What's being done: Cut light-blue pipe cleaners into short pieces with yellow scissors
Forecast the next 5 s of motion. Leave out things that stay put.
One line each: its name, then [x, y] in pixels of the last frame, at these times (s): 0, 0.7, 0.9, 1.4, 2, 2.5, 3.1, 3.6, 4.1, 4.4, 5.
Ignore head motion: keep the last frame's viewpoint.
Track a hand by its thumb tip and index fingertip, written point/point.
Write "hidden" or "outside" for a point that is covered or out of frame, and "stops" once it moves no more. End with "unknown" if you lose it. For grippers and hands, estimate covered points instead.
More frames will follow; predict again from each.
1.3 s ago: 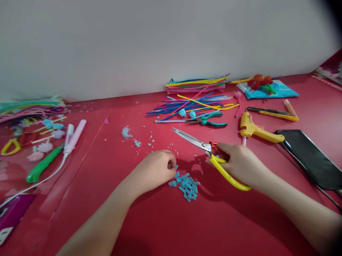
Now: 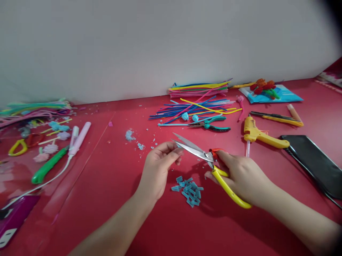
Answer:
yellow-handled scissors: [212, 164] [210, 168] [210, 168] [210, 168] [210, 165] [220, 154] [210, 164] [207, 168] [208, 168] [208, 168] [215, 155]
short light-blue pipe cleaner piece: [179, 146] [174, 144] [175, 143] [174, 143] [173, 143] [205, 172] [185, 150] [173, 144] [173, 143] [172, 143] [198, 163]
left hand: [181, 152]/[181, 152] [177, 151]/[176, 147] [177, 150]/[176, 148] [176, 150]/[177, 147] [177, 149]/[178, 146] [205, 173]/[207, 178] [187, 157]/[186, 156] [174, 150]/[174, 151] [175, 150]/[175, 151] [174, 150]/[175, 149] [200, 167]/[199, 168]
right hand: [211, 173]/[219, 165] [210, 176]/[219, 172] [210, 176]/[219, 172] [210, 175]/[220, 173] [211, 173]/[221, 172] [207, 167]/[210, 172] [209, 174]/[216, 168] [209, 175]/[216, 171] [208, 175]/[217, 173] [208, 175]/[219, 174] [205, 167]/[208, 169]

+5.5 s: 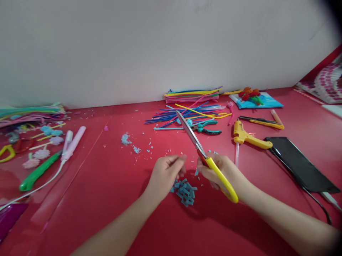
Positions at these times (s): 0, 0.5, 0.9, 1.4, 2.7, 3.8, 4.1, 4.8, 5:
yellow-handled scissors: [206, 157] [204, 160] [204, 161] [202, 168] [203, 166] [208, 159] [205, 164] [201, 169] [201, 168]
short light-blue pipe cleaner piece: [197, 172] [197, 171] [184, 155] [170, 146] [171, 147] [197, 171] [181, 153] [168, 145] [168, 144]
left hand: [186, 161]/[186, 173] [196, 174]/[198, 176] [185, 161]/[184, 160] [172, 153]/[173, 153] [173, 152]/[174, 151] [200, 175]/[198, 176] [183, 158]/[182, 157] [170, 151]/[172, 150] [170, 151]/[172, 151]
right hand: [202, 171]/[204, 172] [202, 173]/[204, 173] [198, 173]/[208, 170] [202, 176]/[208, 169] [201, 173]/[211, 172] [202, 172]/[205, 174] [198, 174]/[209, 170] stops

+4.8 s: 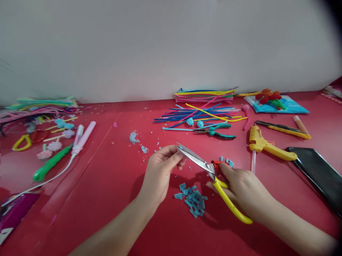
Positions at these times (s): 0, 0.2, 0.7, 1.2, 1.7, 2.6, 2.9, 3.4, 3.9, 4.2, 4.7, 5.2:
yellow-handled scissors: [213, 176] [213, 175] [212, 175] [220, 174] [229, 166] [233, 158] [232, 156] [227, 162] [221, 173] [224, 168] [221, 170] [213, 175]
short light-blue pipe cleaner piece: [181, 148] [180, 148] [180, 147] [189, 154] [214, 181] [231, 167] hidden hidden hidden hidden hidden hidden
short light-blue pipe cleaner piece: hidden hidden hidden hidden hidden [185, 188] [185, 188] [186, 183] [209, 185] [211, 181] [207, 177] [183, 149]
left hand: [182, 155]/[184, 154] [182, 155]/[184, 155] [182, 154]/[184, 153] [189, 158]/[191, 158] [212, 184]/[214, 188] [191, 164]/[188, 171] [187, 176]/[192, 178] [181, 180]/[185, 184] [209, 187]/[207, 187] [195, 170]/[199, 170] [207, 179]/[207, 182] [186, 156]/[185, 156]
right hand: [214, 182]/[222, 179] [214, 182]/[222, 179] [213, 182]/[223, 180] [213, 179]/[223, 182] [218, 179]/[222, 183] [238, 162]/[242, 169] [234, 162]/[238, 167] [228, 169]/[236, 173] [215, 185]/[217, 188] [218, 181]/[220, 183] [212, 179]/[219, 182] [212, 182]/[219, 176]

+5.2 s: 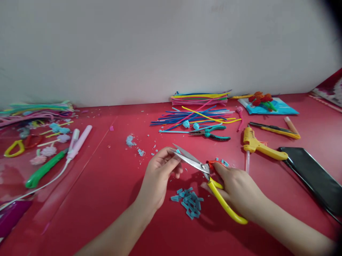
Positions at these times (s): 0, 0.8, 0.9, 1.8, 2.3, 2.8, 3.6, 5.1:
yellow-handled scissors: [208, 176] [208, 177] [208, 177] [220, 169] [223, 168] [211, 174] [210, 180] [209, 178]
short light-blue pipe cleaner piece: [178, 151] [177, 152] [177, 151] [202, 172] [208, 182] [182, 154] [177, 151] [174, 151]
left hand: [181, 158]/[181, 158] [179, 158]/[180, 160] [179, 158]/[180, 160] [200, 173]/[202, 178] [210, 187]/[209, 188] [183, 160]/[183, 160] [178, 157]/[179, 159] [177, 158]/[179, 157]
right hand: [207, 183]/[215, 178] [208, 183]/[215, 179] [208, 184]/[216, 180] [208, 176]/[209, 178] [211, 181]/[213, 185] [210, 183]/[218, 178] [209, 186]/[217, 182] [210, 183]/[220, 182]

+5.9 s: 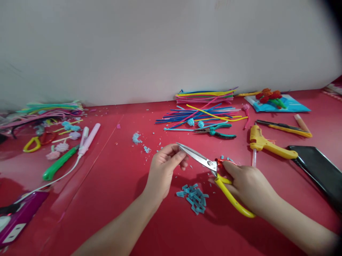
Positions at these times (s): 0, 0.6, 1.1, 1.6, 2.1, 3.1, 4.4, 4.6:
yellow-handled scissors: [216, 173] [230, 162] [226, 169] [214, 173] [213, 173] [219, 170] [224, 166] [231, 164]
short light-blue pipe cleaner piece: [181, 147] [213, 178] [207, 170] [183, 148] [182, 147] [194, 155] [212, 178] [207, 169]
left hand: [185, 153]/[186, 154] [214, 182]/[213, 189] [209, 175]/[207, 178] [184, 154]/[185, 156] [183, 153]/[185, 155] [194, 160]/[196, 162] [215, 183]/[213, 185] [207, 174]/[206, 175]
right hand: [215, 178]/[228, 179] [217, 174]/[219, 178] [215, 180]/[224, 181] [214, 180]/[223, 176] [213, 180]/[223, 178] [213, 176]/[221, 179] [218, 180]/[221, 181] [219, 172]/[226, 176]

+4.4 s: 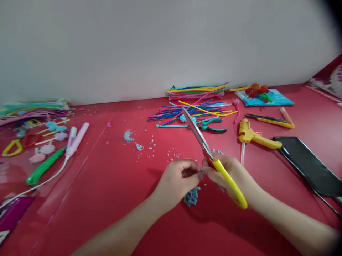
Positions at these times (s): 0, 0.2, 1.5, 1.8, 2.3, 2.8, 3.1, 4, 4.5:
yellow-handled scissors: [213, 159] [220, 156] [205, 169] [205, 168] [207, 165] [216, 161] [212, 161] [219, 157] [225, 145]
short light-blue pipe cleaner piece: [202, 171] [196, 163] [171, 142] [171, 142] [179, 147] [201, 169] [201, 168] hidden hidden
left hand: [204, 175]/[203, 177] [196, 167]/[196, 168] [173, 149]/[175, 150] [173, 149]/[174, 150] [180, 152]/[181, 152] [201, 173]/[201, 175] [201, 169]/[202, 172] [182, 153]/[182, 168] [176, 153]/[176, 155]
right hand: [207, 173]/[210, 173] [209, 165]/[215, 169] [206, 175]/[214, 172] [205, 175]/[214, 173] [205, 172]/[214, 172] [207, 171]/[206, 171] [206, 170]/[208, 170] [211, 164]/[213, 165] [224, 152]/[233, 156]

